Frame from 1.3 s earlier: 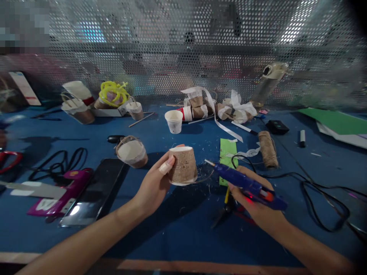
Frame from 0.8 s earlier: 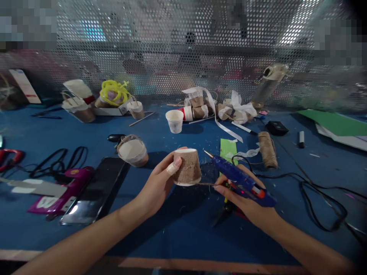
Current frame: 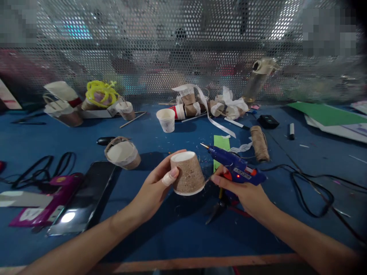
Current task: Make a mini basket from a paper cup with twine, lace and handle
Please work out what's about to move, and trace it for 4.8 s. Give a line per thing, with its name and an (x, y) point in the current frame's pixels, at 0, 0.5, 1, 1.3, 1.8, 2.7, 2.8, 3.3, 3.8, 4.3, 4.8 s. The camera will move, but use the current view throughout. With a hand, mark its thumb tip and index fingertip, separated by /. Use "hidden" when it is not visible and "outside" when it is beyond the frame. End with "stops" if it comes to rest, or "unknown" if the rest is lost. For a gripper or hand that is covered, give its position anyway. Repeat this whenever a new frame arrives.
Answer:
twine-wrapped paper cup: (187, 173) (191, 176) (191, 177) (176, 161) (170, 161) (171, 165) stops
blue hot glue gun: (235, 166) (233, 167) (232, 168) (234, 165) (236, 163) (237, 191) (235, 195) (233, 202) (233, 201) (234, 201) (233, 195)
left hand: (178, 166)/(183, 154) (180, 173)/(185, 155) (180, 174)/(185, 154) (162, 153)/(172, 148) (158, 152)/(171, 145) (160, 155)/(169, 144) (162, 156)/(169, 144) (168, 160)/(170, 144) (167, 159)/(169, 143) (162, 158)/(169, 143) (160, 154)/(171, 143)
right hand: (213, 176)/(217, 180) (212, 178)/(218, 178) (211, 178)/(216, 179) (213, 175)/(216, 172) (218, 169)/(225, 169) (222, 191)/(233, 198) (220, 194)/(234, 201) (223, 197)/(230, 201) (225, 199)/(232, 201) (223, 198)/(231, 201) (220, 194)/(235, 197)

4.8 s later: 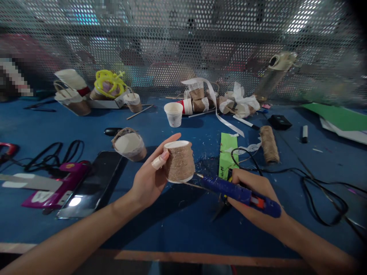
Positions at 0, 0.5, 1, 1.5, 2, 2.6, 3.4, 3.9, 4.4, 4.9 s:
twine-wrapped paper cup: (179, 162) (178, 163) (183, 164) (186, 167) (191, 170) (198, 176) (176, 159) (179, 161) (178, 162) (180, 164)
blue hot glue gun: (240, 194) (237, 186) (240, 186) (251, 177) (247, 170) (243, 171) (241, 182) (242, 195) (240, 203) (241, 210)
left hand: (168, 147)/(179, 136) (168, 149)/(179, 139) (177, 152)/(181, 142) (182, 155)/(185, 144) (185, 159)/(188, 146) (190, 171)/(194, 150) (172, 147)/(181, 142) (172, 150)/(180, 138) (175, 154)/(179, 137) (174, 154)/(181, 140)
right hand: (227, 193)/(243, 197) (228, 190)/(241, 196) (216, 199)/(217, 189) (223, 182)/(229, 183) (221, 179)/(228, 181) (219, 180)/(228, 180) (219, 190)/(223, 184) (226, 193)/(239, 199) (231, 198)/(239, 201) (228, 200)/(240, 204)

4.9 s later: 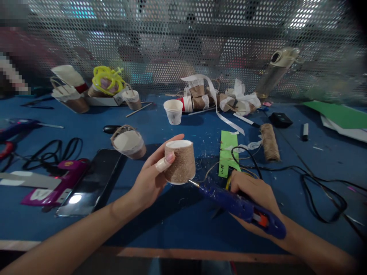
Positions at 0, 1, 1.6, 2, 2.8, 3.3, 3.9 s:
twine-wrapped paper cup: (179, 162) (178, 163) (182, 162) (184, 161) (187, 165) (193, 168) (196, 171)
blue hot glue gun: (241, 207) (240, 201) (236, 180) (247, 177) (251, 166) (245, 165) (240, 166)
left hand: (174, 151)/(181, 137) (170, 148)/(181, 139) (174, 148)/(182, 139) (179, 150)/(183, 141) (184, 155)/(186, 143) (186, 157)/(190, 145) (188, 163)/(193, 149)
right hand: (228, 198)/(240, 202) (229, 197)/(241, 201) (217, 190)/(218, 171) (218, 185)/(222, 180) (223, 172)/(225, 174) (220, 171)/(225, 173) (219, 173)/(225, 172)

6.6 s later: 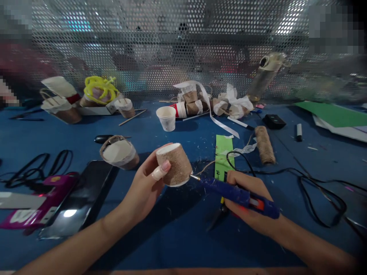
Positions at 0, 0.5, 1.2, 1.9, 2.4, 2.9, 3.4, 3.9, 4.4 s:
twine-wrapped paper cup: (174, 164) (174, 164) (175, 165) (173, 168) (172, 168) (179, 172) (177, 170) (183, 175) (187, 177)
blue hot glue gun: (237, 196) (236, 197) (232, 204) (233, 204) (234, 196) (235, 181) (240, 182) (241, 173) (235, 172)
left hand: (171, 160)/(172, 146) (171, 163)/(169, 146) (176, 165)/(171, 147) (171, 163)/(175, 149) (166, 161)/(174, 153) (171, 163)/(180, 159) (175, 164)/(180, 157) (178, 168)/(183, 158) (180, 172)/(185, 161)
right hand: (224, 197)/(240, 200) (224, 198)/(239, 201) (229, 204)/(238, 204) (225, 204)/(238, 205) (224, 199)/(238, 203) (214, 190)/(216, 172) (217, 193)/(221, 188) (216, 181)/(221, 181) (214, 182)/(218, 180)

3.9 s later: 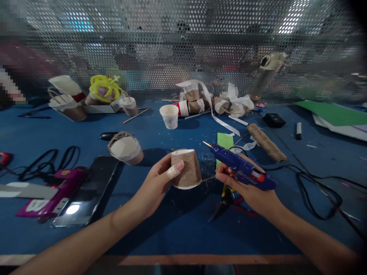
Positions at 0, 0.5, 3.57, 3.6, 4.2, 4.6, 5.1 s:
twine-wrapped paper cup: (186, 169) (190, 171) (209, 173) (209, 174) (211, 173) (209, 173) (213, 168)
right hand: (217, 174)/(222, 174) (215, 176)/(219, 174) (215, 183)/(219, 158) (216, 182)/(219, 158) (217, 180)/(219, 159) (216, 182)/(218, 162) (218, 177)/(224, 158)

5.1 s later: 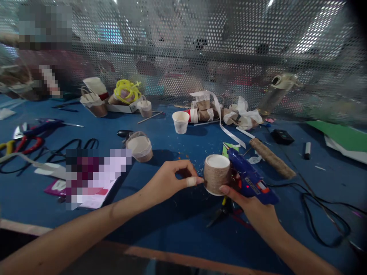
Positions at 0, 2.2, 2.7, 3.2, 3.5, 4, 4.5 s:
twine-wrapped paper cup: (217, 175) (184, 160) (182, 161) (178, 157) (180, 160) stops
blue hot glue gun: (249, 175) (296, 188) (314, 176) (271, 186) (254, 197) (230, 212) (229, 211)
roll of jute twine: (272, 158) (251, 145) (246, 146) stops
left hand: (202, 181)/(194, 184) (177, 154)/(188, 151) (181, 158)/(185, 151) (180, 155)/(178, 148) (184, 161)/(181, 151) (188, 165)/(180, 152) (188, 164)/(179, 151)
right hand: (220, 184)/(227, 167) (256, 177)/(256, 171) (275, 169)/(270, 160) (242, 182)/(246, 187) unknown

